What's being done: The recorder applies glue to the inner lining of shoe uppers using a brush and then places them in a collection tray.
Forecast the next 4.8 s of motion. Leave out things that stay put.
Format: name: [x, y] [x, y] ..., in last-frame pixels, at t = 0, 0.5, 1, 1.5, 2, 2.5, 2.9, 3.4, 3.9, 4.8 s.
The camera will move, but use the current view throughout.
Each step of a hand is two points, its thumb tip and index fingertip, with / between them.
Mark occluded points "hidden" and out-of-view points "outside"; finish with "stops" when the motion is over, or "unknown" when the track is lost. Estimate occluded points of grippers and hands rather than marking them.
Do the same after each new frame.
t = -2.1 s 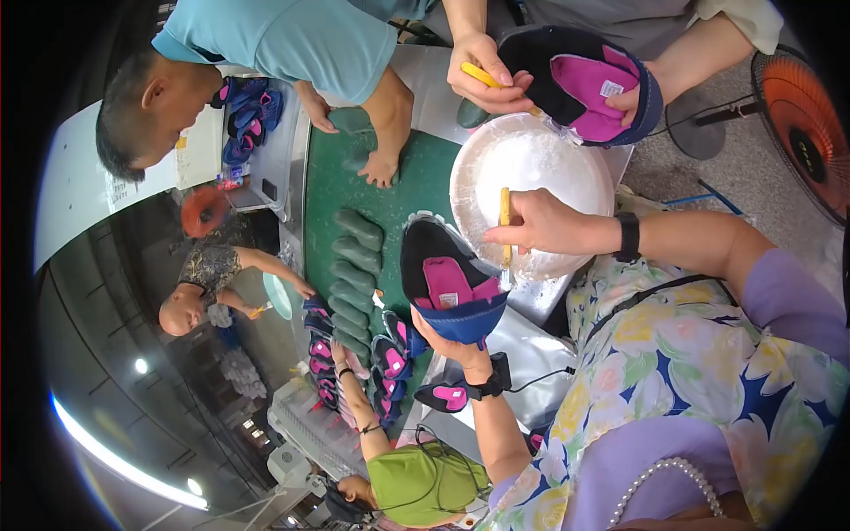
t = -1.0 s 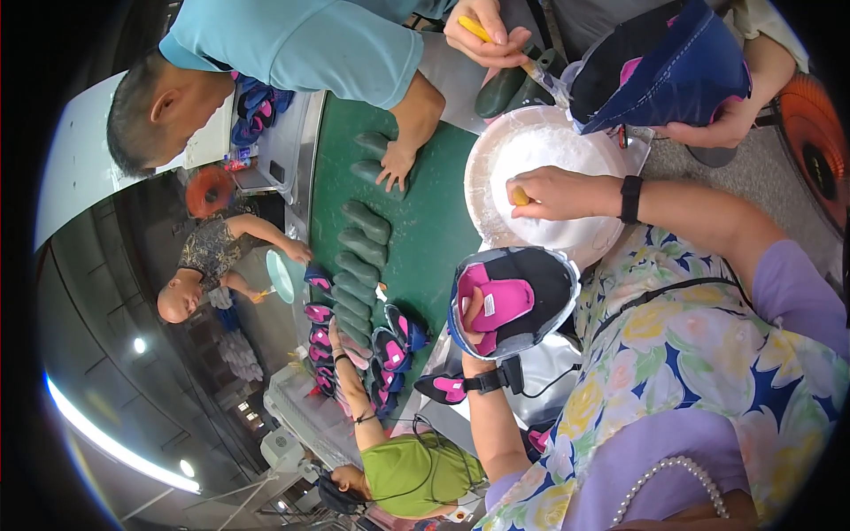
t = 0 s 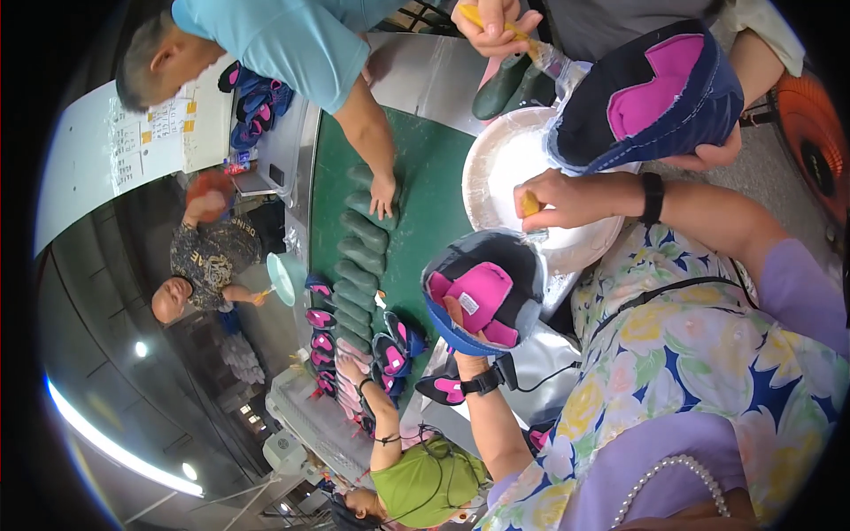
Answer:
yellow-handled glue brush: [531, 207] [524, 225] [557, 214] [550, 209] [555, 193] [562, 188] [540, 218] [499, 189] [514, 208] [490, 276]
navy and pink shoe upper: [483, 292] [443, 295] [409, 309] [409, 298] [403, 311] stops
navy and pink shoe upper: [441, 389] [441, 389] [441, 389] [441, 389] [448, 387] [508, 325] [494, 327] [481, 275] [469, 264] [540, 302]
left hand: [450, 302]/[445, 284] [466, 312]/[424, 311] [427, 319]/[421, 315] [436, 310]/[422, 308] [454, 387]/[447, 389] [512, 350]/[488, 332] [489, 330]/[477, 321] [465, 283]/[456, 267] [464, 281]/[440, 273] [511, 280]/[514, 264]
right hand: [530, 232]/[528, 220] [519, 231]/[519, 220] [557, 213]/[558, 206] [547, 206]/[545, 200] [552, 191]/[552, 185] [559, 188]/[560, 178] [549, 227]/[544, 219] [498, 207]/[497, 192] [504, 208]/[522, 200] [507, 287]/[498, 272]

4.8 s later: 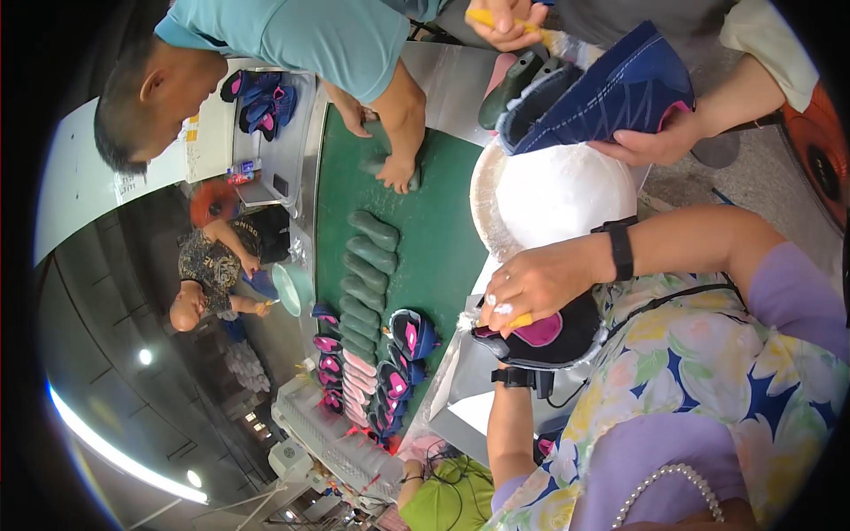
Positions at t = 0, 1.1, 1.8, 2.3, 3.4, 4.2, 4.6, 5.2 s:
yellow-handled glue brush: [494, 320] [519, 214] [520, 276] [556, 206] [546, 193] [580, 190] [550, 190] [520, 168]
navy and pink shoe upper: [542, 332] [510, 295] [456, 292] [453, 299] [405, 315] stops
navy and pink shoe upper: hidden hidden hidden hidden [588, 420] [530, 349] [528, 343] [501, 289]
left hand: [515, 310]/[518, 294] [474, 297]/[467, 281] [444, 300]/[433, 288] [449, 319]/[439, 314] [577, 441]/[590, 443] [564, 353]/[557, 353] [515, 342]/[506, 346] [458, 294]/[458, 271]
right hand: [510, 330]/[502, 317] [520, 237]/[518, 225] [524, 290]/[521, 274] [556, 206]/[555, 198] [542, 187]/[538, 184] [578, 188]/[576, 180] [551, 198]/[552, 186] [525, 189]/[520, 177]

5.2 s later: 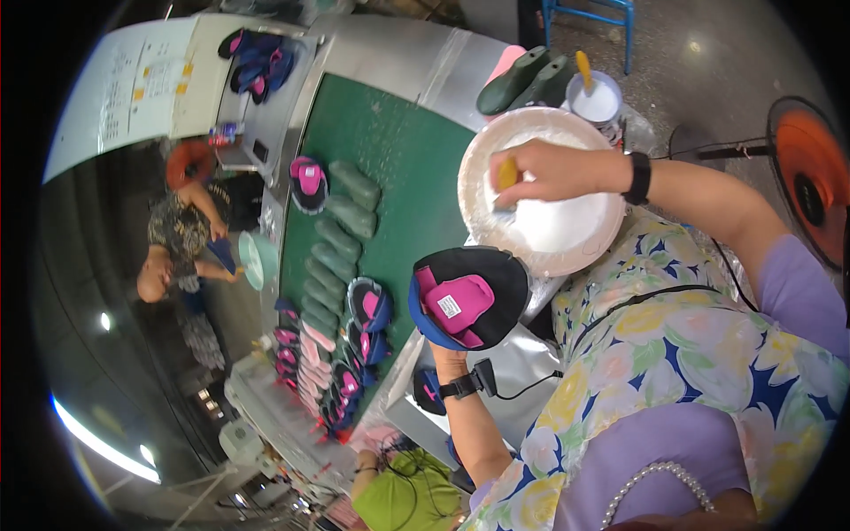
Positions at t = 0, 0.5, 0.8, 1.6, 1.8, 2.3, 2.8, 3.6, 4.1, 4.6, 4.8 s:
yellow-handled glue brush: [506, 183] [519, 199] [514, 204] [487, 246] [475, 241] [507, 175] [482, 196] [503, 266] [534, 203] [534, 196] [530, 184]
navy and pink shoe upper: [467, 297] [452, 263] [448, 262] [502, 295] [513, 292] [500, 282] [515, 273] [439, 262] [396, 308] [366, 296] [375, 299]
left hand: [423, 298]/[426, 274] [463, 279]/[425, 271] [449, 274]/[405, 273] [465, 278]/[475, 260] [487, 284]/[493, 266] [447, 283]/[446, 263] [455, 269]/[453, 247] [405, 288]/[391, 264] [402, 320]/[393, 316] [392, 295]/[380, 301] [400, 335]/[383, 339]
right hand: [507, 205]/[505, 191] [506, 207]/[522, 200] [503, 202]/[515, 200] [501, 271]/[495, 251] [487, 273]/[479, 253] [509, 199]/[515, 188] [486, 213]/[484, 201] [509, 282]/[503, 265] [535, 203]/[538, 194] [532, 192]/[532, 185] [528, 181]/[527, 174]

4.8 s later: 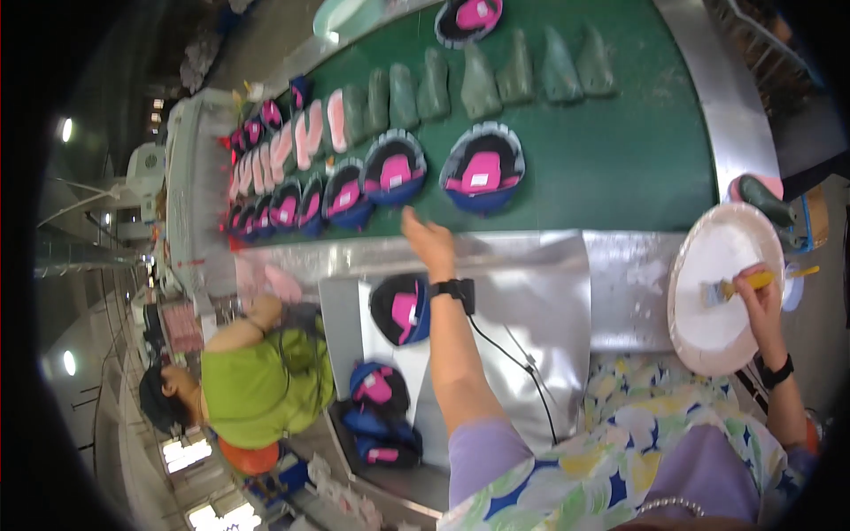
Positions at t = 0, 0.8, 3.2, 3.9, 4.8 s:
yellow-handled glue brush: [738, 285] [724, 302] [766, 328] [725, 260] [754, 282]
navy and pink shoe upper: [401, 309] [553, 290] hidden hidden hidden
left hand: [428, 223]/[406, 209] [543, 333]/[544, 310] unknown
right hand: [741, 283]/[744, 277] [725, 302]/[728, 297] [754, 358]/[761, 338] [717, 277]/[724, 269] [746, 301]/[747, 291]

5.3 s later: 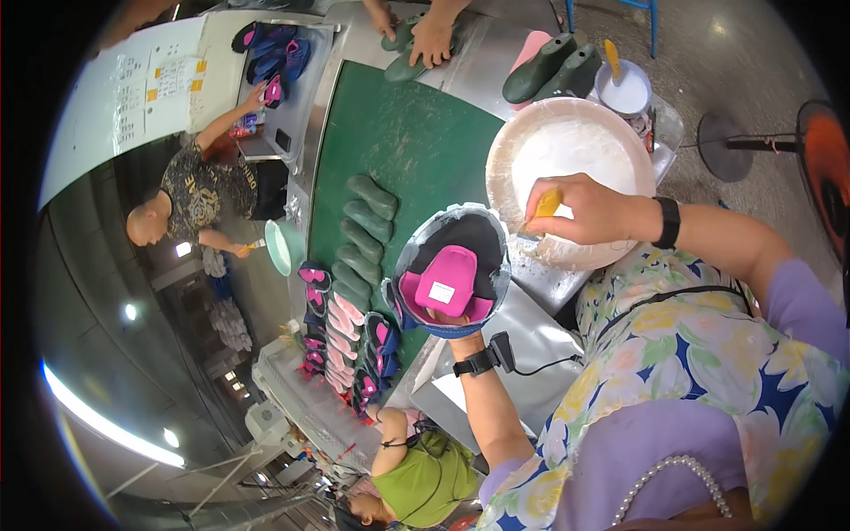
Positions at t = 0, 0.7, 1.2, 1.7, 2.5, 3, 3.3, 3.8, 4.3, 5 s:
yellow-handled glue brush: [542, 212] [590, 178] [545, 149] [521, 151] [562, 130] [559, 189] [584, 183] [551, 216] [540, 181] [543, 205]
navy and pink shoe upper: hidden [402, 275] [395, 305] stops
navy and pink shoe upper: hidden hidden hidden hidden [497, 415] [543, 371] [530, 343] [498, 359] [499, 306] [476, 262]
navy and pink shoe upper: hidden hidden [518, 475] [496, 448] [499, 381] stops
navy and pink shoe upper: hidden hidden [496, 463] [478, 417] [462, 359] stops
navy and pink shoe upper: hidden [492, 428] [492, 428] [467, 400] [449, 388] stops
right hand: [535, 229]/[533, 215] [589, 172]/[588, 166] [539, 139]/[537, 137] [515, 143]/[512, 138] [557, 120]/[554, 114] [553, 181]/[553, 176] [580, 181]/[583, 175] [550, 217]/[552, 207] [543, 200]/[543, 188] [530, 209]/[547, 207]

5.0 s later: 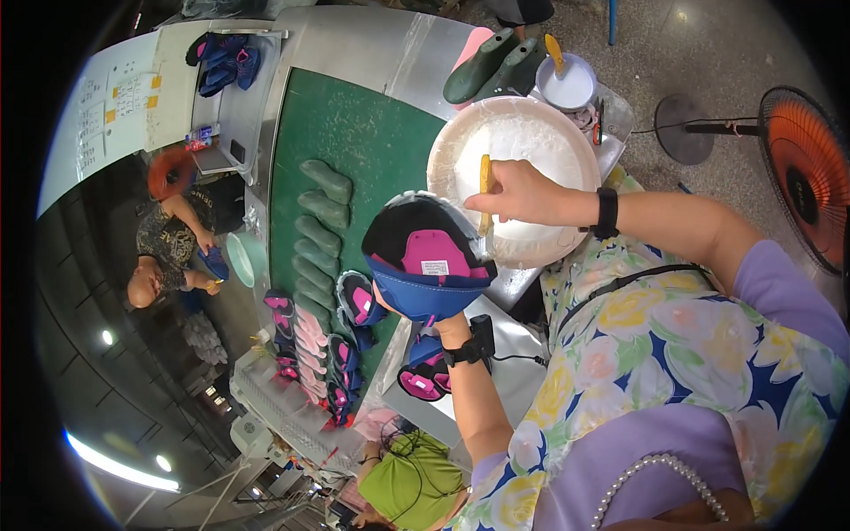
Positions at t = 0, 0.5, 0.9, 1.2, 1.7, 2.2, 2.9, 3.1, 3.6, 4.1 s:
yellow-handled glue brush: [485, 199] [462, 201] [448, 257] [469, 200] [500, 178] [499, 199] [484, 197] [504, 180] [517, 169] [499, 205]
navy and pink shoe upper: [426, 258] [459, 278] [500, 287] [483, 278] [463, 293] [442, 281] [407, 278] [386, 284] [356, 297] [356, 297]
navy and pink shoe upper: [465, 370] [465, 370] [465, 370] [465, 370] [465, 370] [465, 370] [465, 370] [465, 370] [465, 370] [472, 351]
left hand: [410, 267]/[384, 262] [413, 277]/[411, 260] [460, 271]/[456, 254] [447, 280]/[443, 263] [415, 289]/[408, 272] [411, 283]/[403, 267] [407, 296]/[397, 290] [398, 300]/[389, 296] [396, 352]/[375, 357] [474, 361]/[472, 371]
right hand: [471, 205]/[489, 201] [464, 218]/[462, 201] [459, 279]/[451, 261] [468, 222]/[470, 207] [508, 196]/[508, 185] [496, 217]/[496, 204] [483, 200]/[483, 189] [506, 177]/[507, 170] [513, 162]/[512, 157] [498, 204]/[500, 197]

